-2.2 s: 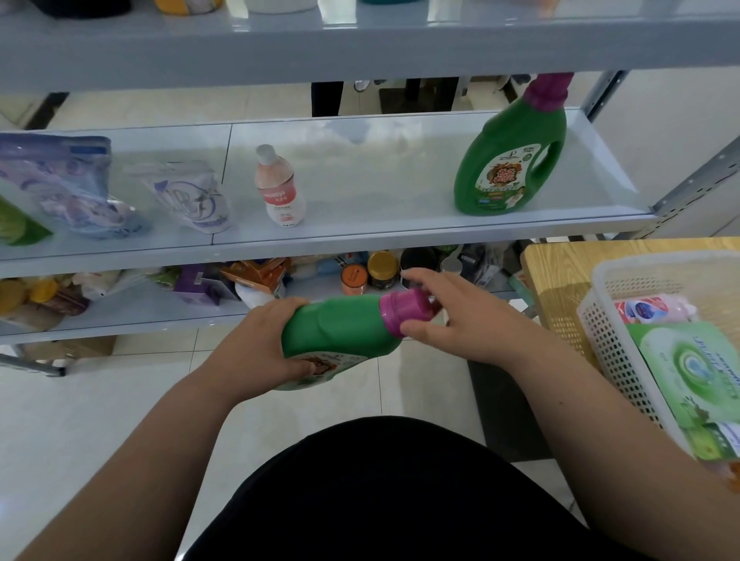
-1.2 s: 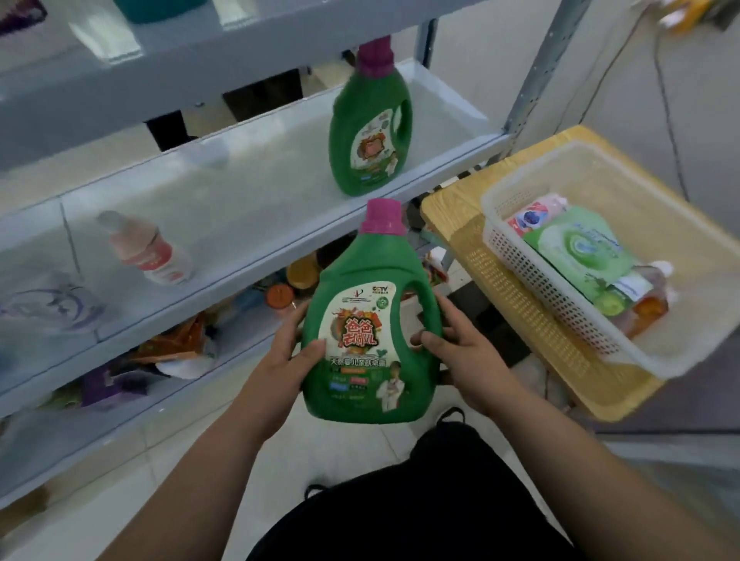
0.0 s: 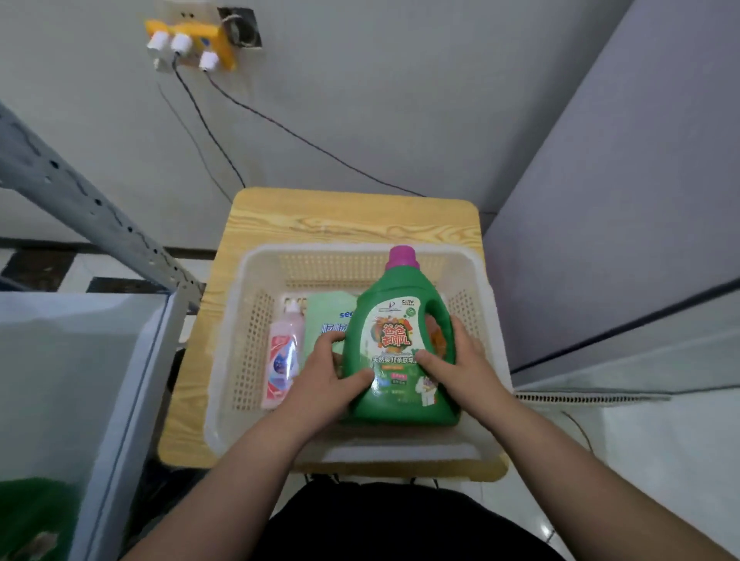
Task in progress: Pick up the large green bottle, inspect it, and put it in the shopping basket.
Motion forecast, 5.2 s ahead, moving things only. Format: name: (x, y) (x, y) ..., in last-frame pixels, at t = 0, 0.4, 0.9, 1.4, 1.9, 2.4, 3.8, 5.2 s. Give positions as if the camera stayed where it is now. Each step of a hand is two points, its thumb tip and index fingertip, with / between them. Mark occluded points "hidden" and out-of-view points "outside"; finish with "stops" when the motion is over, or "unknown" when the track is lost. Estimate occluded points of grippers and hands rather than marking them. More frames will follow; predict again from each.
large green detergent bottle with pink cap: (399, 347) (355, 352) (309, 346) (293, 356) (303, 354) stops
large green detergent bottle with pink cap: (35, 523) (35, 523) (35, 523) (35, 523) (35, 523) (35, 523) outside outside
left hand: (369, 371)/(350, 336) (331, 360)/(308, 338) (297, 367)/(295, 323) (319, 418)/(313, 381) outside outside outside outside
right hand: (412, 350)/(431, 311) (365, 352)/(397, 321) (309, 363)/(330, 329) (370, 427)/(361, 387) (372, 560)/(365, 533) outside outside outside

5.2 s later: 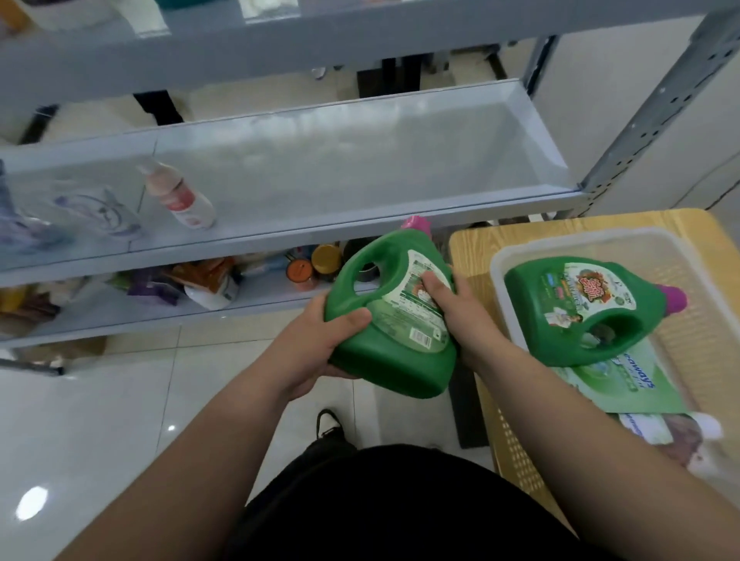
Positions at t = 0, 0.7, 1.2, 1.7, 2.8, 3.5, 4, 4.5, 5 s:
large green detergent bottle with pink cap: (391, 312) (341, 293) (273, 287) (280, 287) (283, 263) (354, 213) (391, 157) stops
left hand: (370, 309)/(353, 293) (349, 273)/(329, 256) (221, 231)/(276, 232) (278, 305)/(273, 260) (273, 282)/(268, 228) (300, 246)/(304, 223) (336, 256)/(343, 219) (337, 256)/(345, 216) (350, 268)/(368, 244)
right hand: (420, 276)/(432, 271) (369, 272)/(375, 247) (298, 273)/(320, 268) (322, 266)/(346, 259) (303, 255)/(309, 228) (399, 211)/(390, 182) (431, 146)/(428, 125) (430, 144)/(428, 120) (409, 263)/(411, 261)

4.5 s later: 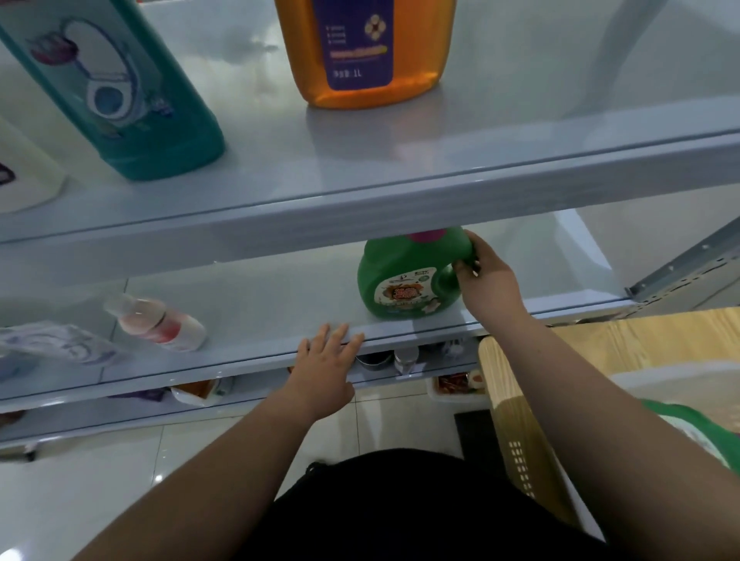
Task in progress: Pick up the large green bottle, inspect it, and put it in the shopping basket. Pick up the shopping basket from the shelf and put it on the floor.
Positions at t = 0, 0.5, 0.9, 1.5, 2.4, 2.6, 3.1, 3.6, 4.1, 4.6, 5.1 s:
large green detergent bottle with pink cap: (694, 433) (694, 433) (694, 433) (694, 433) (659, 471) (642, 485) (526, 560) outside outside outside outside
white plastic shopping basket: (659, 445) (659, 445) (659, 445) (659, 445) (636, 523) (639, 528) (564, 516) (410, 492) (265, 520) outside outside
left hand: (350, 382)/(359, 331) (370, 413)/(390, 375) (459, 505)/(490, 473) (594, 484)/(608, 462) (630, 369)/(601, 378) (595, 378)/(567, 379) (425, 479)/(424, 475) outside outside outside outside
right hand: (462, 261)/(458, 232) (445, 418)/(445, 406) outside outside outside outside outside outside (388, 462)/(396, 459) (250, 506)/(269, 503) (168, 497)/(182, 497)

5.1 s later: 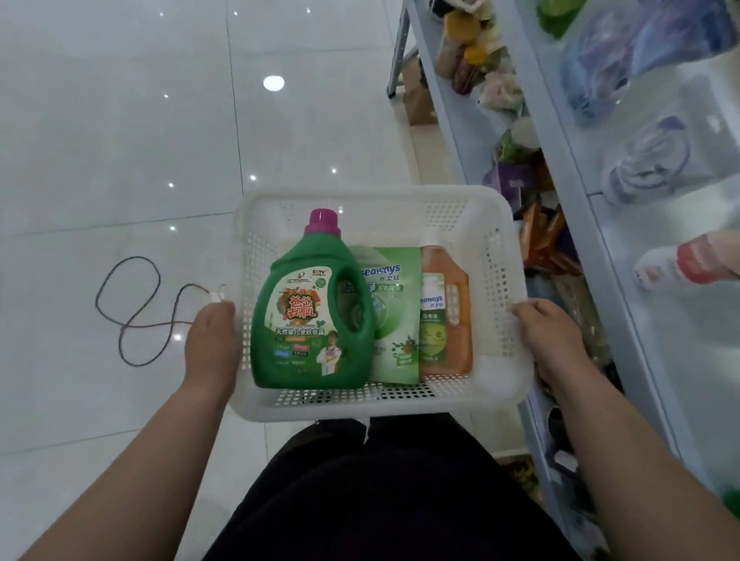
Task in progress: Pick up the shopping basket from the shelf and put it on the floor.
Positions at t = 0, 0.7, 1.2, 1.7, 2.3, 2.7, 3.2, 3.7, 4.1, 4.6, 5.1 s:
large green detergent bottle with pink cap: (311, 312) (326, 287) (325, 298) (323, 297) (333, 271) (343, 270) (338, 248) (325, 203) (326, 176) (355, 152) (407, 154)
white plastic shopping basket: (380, 303) (361, 277) (349, 291) (347, 289) (349, 289) (354, 293) (348, 271) (335, 228) (334, 200) (356, 176) (395, 174)
left hand: (229, 322)/(240, 327) (284, 303)/(289, 303) (295, 311)/(296, 311) (320, 321)/(323, 327) (315, 297)/(303, 300) (329, 326)/(321, 332) (324, 317)/(311, 314) (311, 266)/(298, 265) (309, 236)/(300, 238) (318, 197)/(312, 200) (344, 167)/(345, 162)
right hand: (515, 303)/(510, 311) (435, 273)/(438, 282) (405, 290)/(407, 291) (392, 274)/(400, 256) (403, 313)/(411, 295) (398, 328)/(409, 321) (385, 301)/(395, 295) (370, 254)/(381, 253) (367, 229)/(384, 227) (371, 213)/(395, 213) (380, 214)/(402, 225)

